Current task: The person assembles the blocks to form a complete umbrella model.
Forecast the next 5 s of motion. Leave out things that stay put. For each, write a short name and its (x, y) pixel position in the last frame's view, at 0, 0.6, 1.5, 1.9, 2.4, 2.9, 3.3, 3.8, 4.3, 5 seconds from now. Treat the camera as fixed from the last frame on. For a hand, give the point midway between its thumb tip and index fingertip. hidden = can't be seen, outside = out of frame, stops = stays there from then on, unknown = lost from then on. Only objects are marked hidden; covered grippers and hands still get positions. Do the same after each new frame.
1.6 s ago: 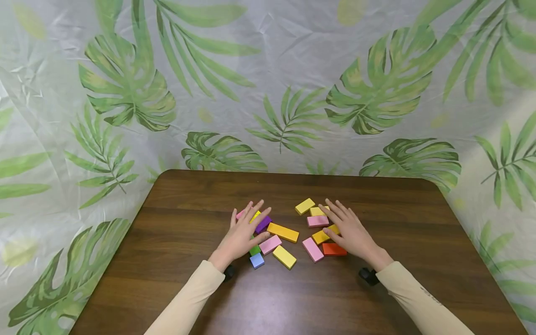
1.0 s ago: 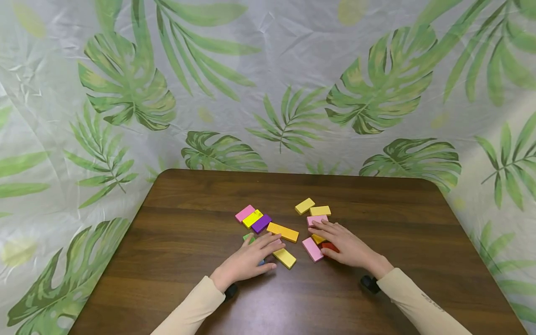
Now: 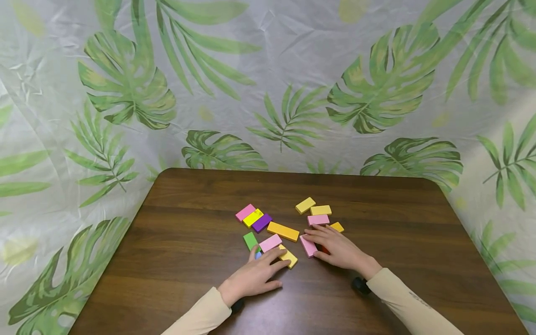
pale yellow block: (288, 257) (295, 260) stops
light pink block: (308, 246) (303, 241) (300, 239) stops
left hand: (290, 270) (296, 274) (294, 277) (292, 277) (297, 271) (297, 271) (296, 272) (301, 260) stops

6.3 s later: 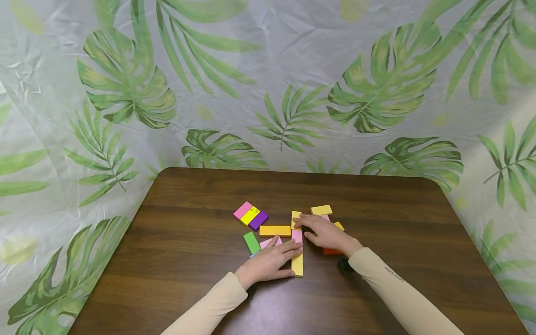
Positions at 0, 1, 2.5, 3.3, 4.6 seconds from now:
pale yellow block: (322, 210) (322, 210) (321, 209) (337, 206) (341, 205)
light pink block: (323, 218) (323, 218) (315, 221) (330, 216) (338, 213)
long orange block: (338, 227) (338, 227) (338, 227) (338, 227) (325, 232)
right hand: (303, 229) (304, 235) (321, 224) (336, 218) (327, 230)

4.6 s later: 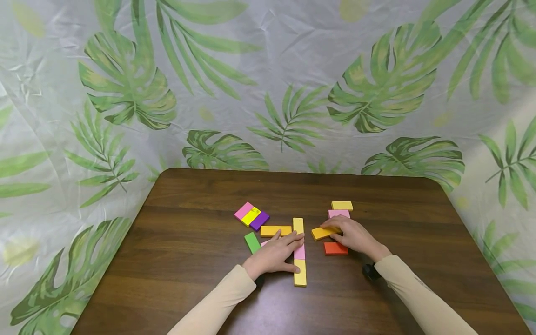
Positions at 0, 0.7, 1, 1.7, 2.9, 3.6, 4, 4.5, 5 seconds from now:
long orange block: (326, 232) (323, 222) (321, 219) (314, 216) stops
right hand: (328, 230) (325, 222) (322, 218) (315, 215) stops

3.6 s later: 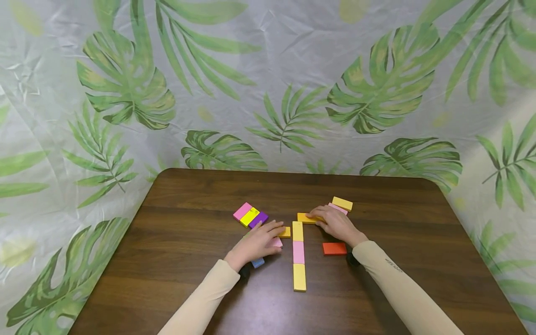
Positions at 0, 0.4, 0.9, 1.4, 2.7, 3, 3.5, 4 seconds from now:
long orange block: (281, 232) (278, 231) (277, 229) (278, 227) (284, 217) stops
left hand: (287, 239) (278, 234) (277, 229) (279, 226) (285, 214) (285, 215) (296, 226) (299, 231)

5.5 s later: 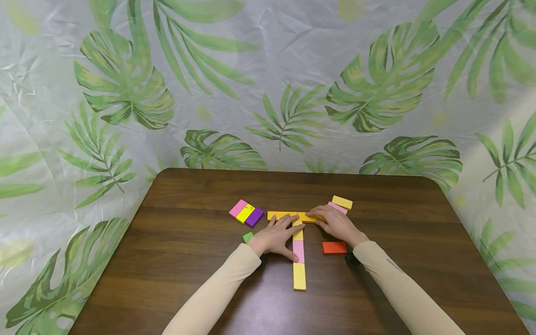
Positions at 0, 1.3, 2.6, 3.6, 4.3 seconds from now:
right hand: (314, 218) (336, 212) (334, 212) (347, 207) (348, 203)

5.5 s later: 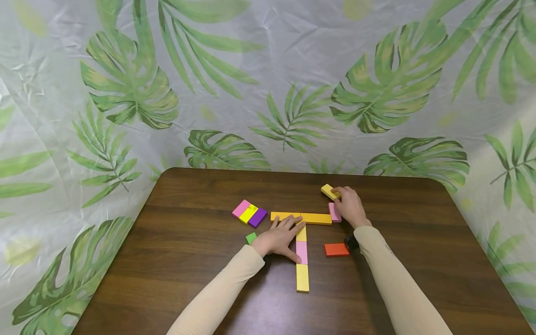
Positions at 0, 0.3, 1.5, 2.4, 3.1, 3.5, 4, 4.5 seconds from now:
right hand: (337, 195) (335, 196) (335, 199) (334, 201) (336, 208) (333, 220) (331, 240) (337, 247)

